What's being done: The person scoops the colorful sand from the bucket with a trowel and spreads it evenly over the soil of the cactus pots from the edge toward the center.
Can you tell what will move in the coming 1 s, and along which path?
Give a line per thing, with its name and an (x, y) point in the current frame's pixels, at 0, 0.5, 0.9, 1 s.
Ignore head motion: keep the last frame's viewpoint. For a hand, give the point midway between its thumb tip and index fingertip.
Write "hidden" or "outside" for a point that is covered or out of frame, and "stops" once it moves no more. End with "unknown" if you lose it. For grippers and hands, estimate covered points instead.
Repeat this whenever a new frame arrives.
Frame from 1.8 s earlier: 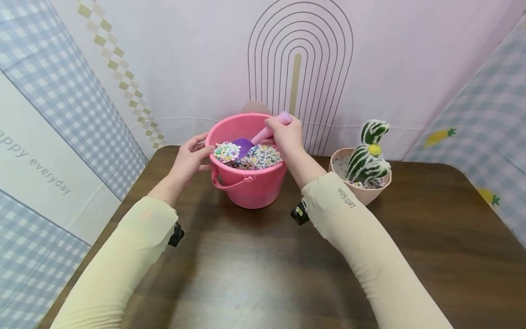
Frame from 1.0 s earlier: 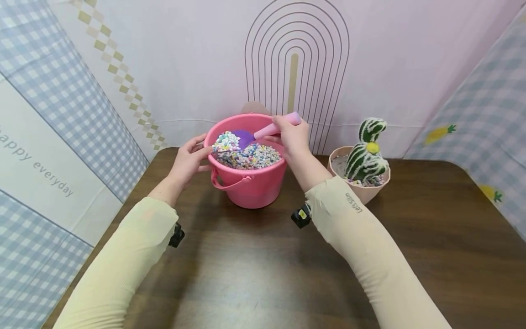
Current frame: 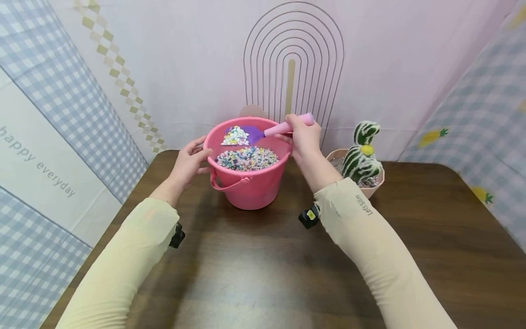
purple trowel with pink handle: (265, 133) (283, 127) (312, 121) hidden
left hand: (211, 142) (207, 136) (225, 120) unknown
right hand: (290, 117) (313, 111) (344, 106) unknown

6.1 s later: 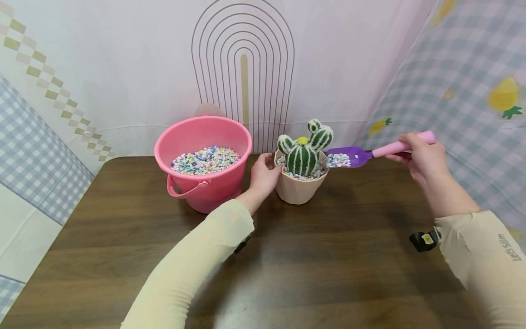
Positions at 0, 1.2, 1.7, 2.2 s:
purple trowel with pink handle: (374, 154) (372, 149) (388, 145) hidden
right hand: (402, 137) (397, 132) (420, 127) unknown

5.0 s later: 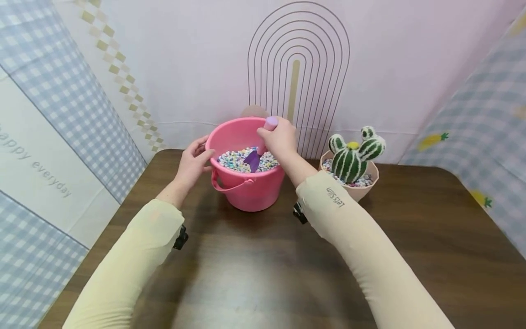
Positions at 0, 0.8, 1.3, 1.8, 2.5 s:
purple trowel with pink handle: (259, 149) (252, 145) (255, 141) (260, 137) hidden
right hand: (265, 132) (270, 126) (277, 121) (284, 119) unknown

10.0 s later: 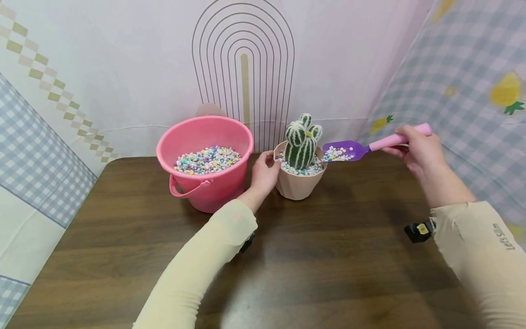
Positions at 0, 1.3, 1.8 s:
purple trowel with pink handle: (371, 147) (368, 141) (383, 136)
right hand: (398, 130) (389, 125) (412, 115)

